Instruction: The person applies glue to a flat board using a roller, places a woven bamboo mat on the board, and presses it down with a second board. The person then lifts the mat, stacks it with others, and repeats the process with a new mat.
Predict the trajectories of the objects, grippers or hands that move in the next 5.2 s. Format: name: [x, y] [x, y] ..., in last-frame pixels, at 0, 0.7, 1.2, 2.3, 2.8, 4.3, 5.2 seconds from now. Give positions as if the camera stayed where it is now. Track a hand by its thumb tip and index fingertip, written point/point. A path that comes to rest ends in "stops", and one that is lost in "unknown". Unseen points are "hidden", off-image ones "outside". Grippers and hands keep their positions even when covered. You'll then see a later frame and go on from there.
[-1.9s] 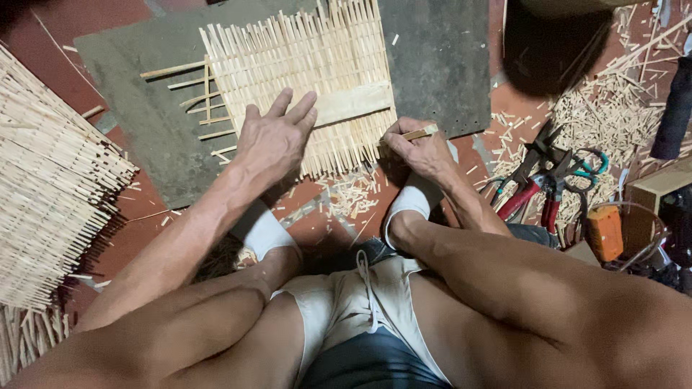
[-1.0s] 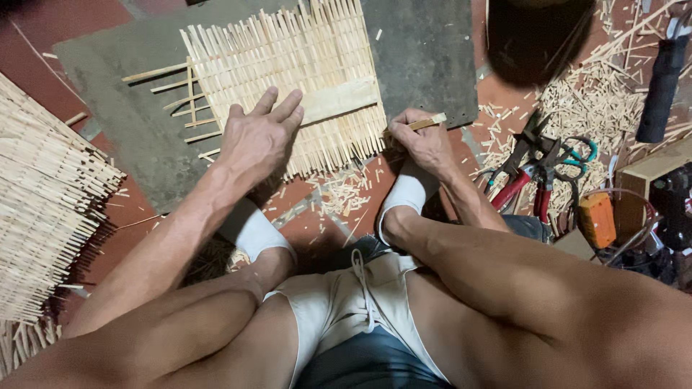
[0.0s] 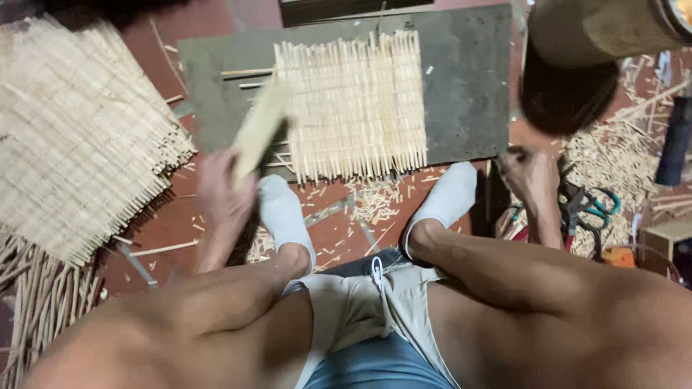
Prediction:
paint roller with black handle: [679, 117] [679, 117] [679, 117] [679, 117] [679, 117] outside outside
wide flat bamboo slat: [257, 130] [209, 247] stops
left hand: [251, 180]/[237, 161] [300, 188]/[303, 168] [290, 196]/[306, 164] [298, 185]/[305, 157] [294, 186]/[288, 161] [292, 179]/[282, 149] [294, 175]/[284, 144]
right hand: [505, 157]/[510, 154] [429, 58]/[431, 55] [410, 61]/[413, 63] [515, 86]/[515, 83] [640, 135]/[682, 133] outside outside

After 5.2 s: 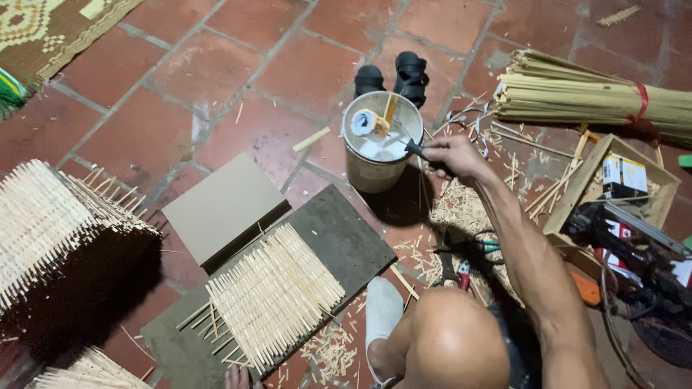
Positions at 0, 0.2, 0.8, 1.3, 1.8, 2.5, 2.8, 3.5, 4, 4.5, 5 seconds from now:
paint roller with black handle: [402, 142] [402, 141] [406, 144] [408, 138] [385, 127] [269, 185] [234, 191] [260, 144] [222, 168] [219, 168] [301, 194]
left hand: [264, 363]/[244, 343] [264, 361]/[247, 340] [259, 371]/[241, 350] [260, 375]/[243, 357] [260, 371]/[250, 363] [297, 378]/outside [296, 376]/[286, 382] [307, 380]/[299, 381] stops
right hand: [426, 154]/[422, 154] [430, 156]/[421, 157] [430, 160]/[425, 154] [424, 162]/[427, 148] [406, 152]/[405, 145] [296, 183]/[298, 175] [259, 182]/[261, 174] [276, 133]/[274, 126] [243, 152]/[242, 146] [241, 158]/[242, 150] [316, 215]/[325, 195]

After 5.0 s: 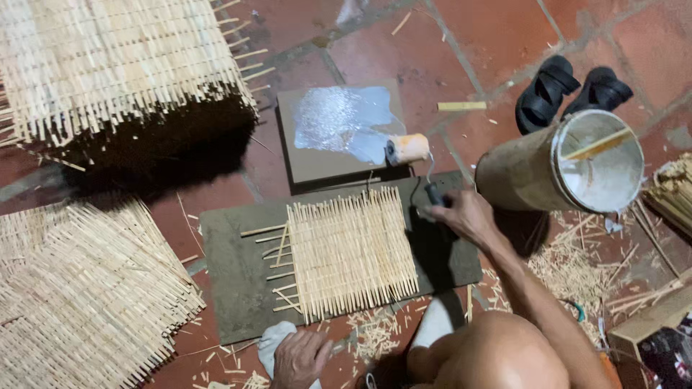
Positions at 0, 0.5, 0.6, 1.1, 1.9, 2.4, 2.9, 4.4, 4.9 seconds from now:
paint roller with black handle: [425, 169] [415, 141] [425, 156] [334, 134] [328, 144] [446, 133] [323, 119] [347, 78] [336, 139]
left hand: [328, 344]/[321, 339] [286, 226]/[280, 232] [287, 183]/[281, 183] [293, 171]/[289, 164] [337, 238]/[338, 239] [299, 203]/[298, 200] [290, 184]/[294, 170] [285, 190]/[297, 175] [295, 178]/[307, 169]
right hand: [428, 201]/[445, 184] [414, 172]/[429, 166] [436, 185]/[444, 172] [356, 130]/[363, 125] [354, 137]/[361, 134] [472, 147]/[471, 132] [355, 126]/[357, 116] [378, 81]/[371, 66] [348, 174]/[367, 176]

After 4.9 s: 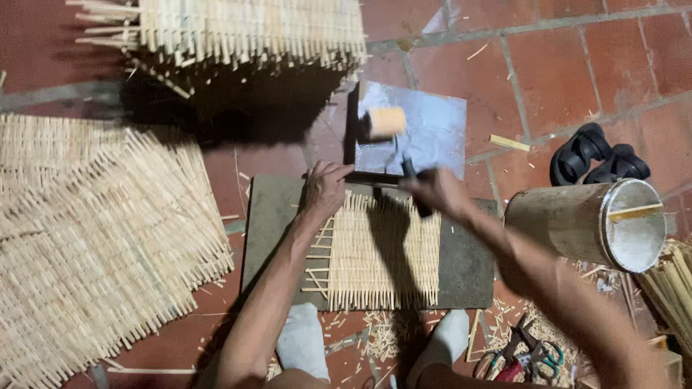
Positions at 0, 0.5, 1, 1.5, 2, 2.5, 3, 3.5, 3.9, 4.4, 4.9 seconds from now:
paint roller with black handle: [397, 147] [391, 102] [382, 125] [381, 180] [378, 182] [403, 137] [399, 182] [428, 198] [442, 126] [451, 145] [460, 200]
left hand: [341, 172]/[352, 166] [341, 175]/[353, 169] [340, 178]/[350, 171] [329, 179]/[339, 178] [322, 180]/[330, 177] [320, 182]/[329, 179] [323, 187]/[337, 179] [319, 190]/[333, 181] [314, 189]/[328, 180] stops
right hand: [401, 184]/[413, 190] [372, 128]/[377, 139] [369, 159]/[376, 164] [371, 211]/[375, 210] [367, 216]/[374, 213] [396, 167]/[397, 169] [390, 213]/[391, 214] [418, 224]/[418, 226] [430, 157]/[432, 160] [443, 176]/[443, 174] [466, 234]/[468, 223]

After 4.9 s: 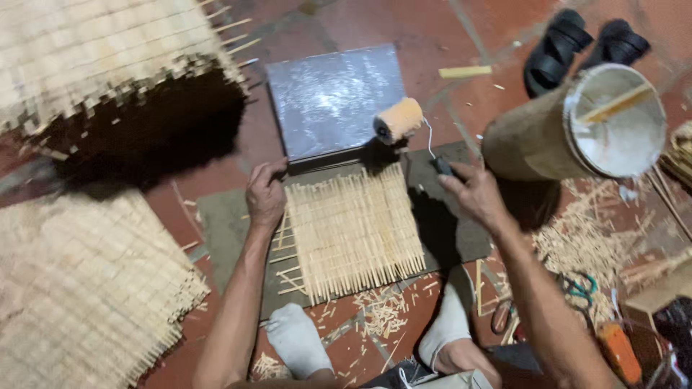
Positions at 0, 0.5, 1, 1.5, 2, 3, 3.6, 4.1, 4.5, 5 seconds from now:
paint roller with black handle: [426, 145] [365, 116] [423, 78] [374, 74] [377, 48] [673, 78] [608, 203] stops
flat tan rectangular board: [337, 102] [337, 102] [337, 102] [337, 102] [337, 102] [337, 102] [337, 102] [337, 102] [340, 103] [352, 115]
left hand: [270, 182]/[281, 168] [264, 183]/[269, 167] [267, 181]/[272, 167] [269, 181]/[271, 171] [275, 176]/[273, 175] [261, 168]/[268, 167] [243, 150]/[250, 145] [263, 119]/[271, 109] [261, 131]/[278, 116] [280, 94]/[281, 119]
right hand: [440, 179]/[443, 167] [403, 114]/[397, 107] [458, 77]/[460, 65] [404, 72]/[409, 57] [405, 45]/[412, 33] outside [580, 239]/[605, 225] [422, 96]/[408, 82] [409, 106]/[389, 98] [413, 102]/[416, 114]

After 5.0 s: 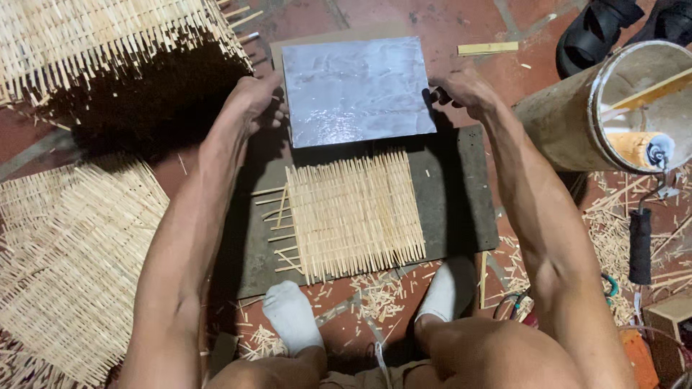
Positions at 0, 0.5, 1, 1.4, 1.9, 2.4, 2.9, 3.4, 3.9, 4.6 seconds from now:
flat tan rectangular board: [358, 92] [353, 65] [358, 138] [348, 221] stops
left hand: [285, 69]/[287, 96] [239, 23]/[265, 63] [207, 140]/[246, 130] [271, 244]/[270, 228] [266, 243]/[266, 225] [271, 240]/[271, 225] [271, 239]/[274, 224] [268, 239]/[276, 225] [276, 236]/[282, 227] [284, 235]/[282, 223]
right hand: [429, 79]/[432, 92] [459, 63]/[444, 50] [478, 121]/[458, 108] [424, 224]/[419, 208] [432, 232]/[410, 200] [435, 232]/[411, 201] [433, 227]/[407, 200] [424, 223]/[406, 210] [422, 228]/[405, 207] [408, 230]/[410, 218]

